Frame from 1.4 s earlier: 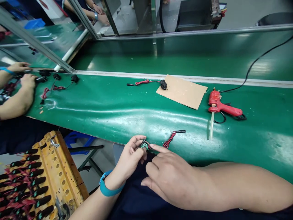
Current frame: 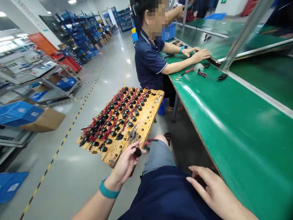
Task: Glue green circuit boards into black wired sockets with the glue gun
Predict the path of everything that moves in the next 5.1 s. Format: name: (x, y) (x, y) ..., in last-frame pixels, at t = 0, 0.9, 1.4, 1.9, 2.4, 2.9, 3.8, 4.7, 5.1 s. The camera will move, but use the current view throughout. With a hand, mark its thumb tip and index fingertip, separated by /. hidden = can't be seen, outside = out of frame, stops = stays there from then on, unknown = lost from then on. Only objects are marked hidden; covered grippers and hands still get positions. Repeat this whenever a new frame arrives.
black wired socket with green circuit board: (137, 152) (126, 132) (115, 143) hidden hidden hidden hidden hidden hidden
black wired socket with green circuit board: (223, 77) (223, 77) (223, 77) (223, 77) hidden hidden (250, 200) (214, 187) (264, 217)
left hand: (137, 149)/(140, 143) (126, 129)/(126, 130) (126, 141)/(128, 147) (196, 142)/(194, 145) (285, 106)/outside (291, 135)/(288, 134) outside outside unknown
right hand: (192, 180)/(190, 171) (189, 173)/(191, 177) (194, 173)/(195, 179) (255, 194)/(247, 185) unknown

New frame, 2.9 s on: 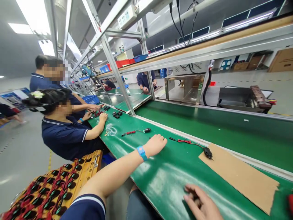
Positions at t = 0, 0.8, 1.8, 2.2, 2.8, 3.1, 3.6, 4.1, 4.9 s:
black wired socket with green circuit board: hidden (186, 216) outside (217, 217) (249, 192) (246, 188) (230, 179) (230, 181) (234, 186)
red hot glue gun: (291, 203) (291, 203) (291, 203) (291, 203) outside outside (289, 217) outside (292, 215)
left hand: (163, 145)/(164, 144) outside/(189, 216) (198, 214)/outside unknown
right hand: (183, 192)/(182, 180) outside outside outside outside outside outside/(290, 208) outside outside/(287, 217)

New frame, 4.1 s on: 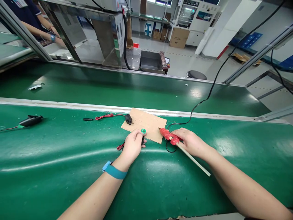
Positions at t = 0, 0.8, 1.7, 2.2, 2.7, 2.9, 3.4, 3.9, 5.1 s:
black wired socket with green circuit board: (143, 139) (145, 142) (148, 143) (148, 143) (148, 143) (148, 143) (148, 143) (148, 142) (144, 145)
red hot glue gun: (170, 137) (168, 144) (167, 145) (167, 145) (167, 146) (167, 147) (165, 153) (164, 156) (164, 141)
left hand: (144, 133)/(145, 136) (146, 136)/(148, 141) (148, 140)/(149, 146) (148, 140)/(149, 146) (148, 141)/(150, 146) (148, 141)/(150, 147) (147, 141)/(149, 148) (147, 142)/(148, 148) (143, 144)/(146, 148)
right hand: (173, 140)/(170, 138) (170, 150)/(166, 147) (170, 150)/(168, 152) (170, 150)/(170, 153) (171, 151)/(171, 153) (172, 152)/(169, 152) (169, 157)/(168, 154) (168, 158)/(167, 154) (170, 146)/(166, 147)

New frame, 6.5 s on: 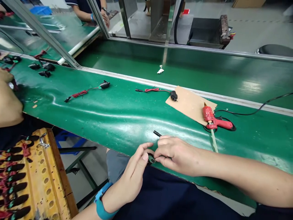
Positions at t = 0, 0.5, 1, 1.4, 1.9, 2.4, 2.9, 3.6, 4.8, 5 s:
black wired socket with green circuit board: (151, 159) (151, 156) (148, 159) (148, 159) (148, 161) (150, 163) (151, 162) (148, 152) (148, 147) (150, 148)
left hand: (146, 155)/(152, 145) (152, 162)/(151, 143) (149, 165)/(149, 144) (150, 164)/(151, 146) (150, 163)/(149, 147) (152, 164)/(153, 148) (159, 162)/(157, 159) (150, 154)/(148, 150) (153, 148)/(149, 142) (156, 150)/(150, 142)
right hand: (158, 158)/(157, 165) (157, 160)/(162, 167) (155, 163)/(158, 168) (155, 162)/(158, 169) (155, 167)/(147, 152) (154, 167)/(151, 162) (153, 168)/(155, 164) (158, 163)/(156, 160) (163, 154)/(160, 155) (163, 154)/(159, 156)

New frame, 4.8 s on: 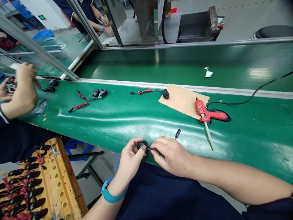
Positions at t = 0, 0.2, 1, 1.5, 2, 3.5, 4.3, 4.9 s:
black wired socket with green circuit board: (141, 145) (143, 146) (145, 149) (137, 147) (141, 145) (145, 149) (149, 151) (148, 150)
left hand: (147, 146)/(143, 141) (149, 148)/(145, 141) (155, 151)/(148, 145) (143, 149)/(141, 143) (143, 146)/(141, 141) (150, 151)/(145, 144) (153, 150)/(154, 149) (152, 147)/(151, 147)
right hand: (154, 150)/(152, 152) (155, 151)/(153, 153) (154, 151)/(153, 154) (169, 124)/(169, 128) (153, 145)/(151, 147) (166, 129)/(169, 135) (159, 149)/(159, 152) (158, 149)/(156, 154)

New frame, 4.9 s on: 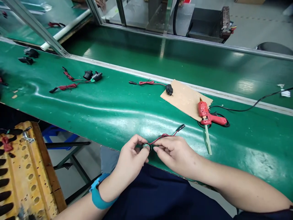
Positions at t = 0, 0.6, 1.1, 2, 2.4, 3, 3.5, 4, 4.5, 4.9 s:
left hand: (150, 145)/(148, 145) (149, 149)/(149, 146) (150, 146)/(148, 145) (148, 146)/(146, 144) (152, 153)/(149, 145) (152, 154)/(149, 146) (152, 155)/(149, 145) (154, 156)/(151, 146) (152, 156)/(148, 146) (155, 157)/(151, 147)
right hand: (157, 149)/(154, 154) (155, 147)/(154, 151) (161, 146)/(157, 149) (158, 146)/(155, 150) (156, 147)/(156, 151) (162, 150)/(160, 152) (157, 146)/(156, 152) stops

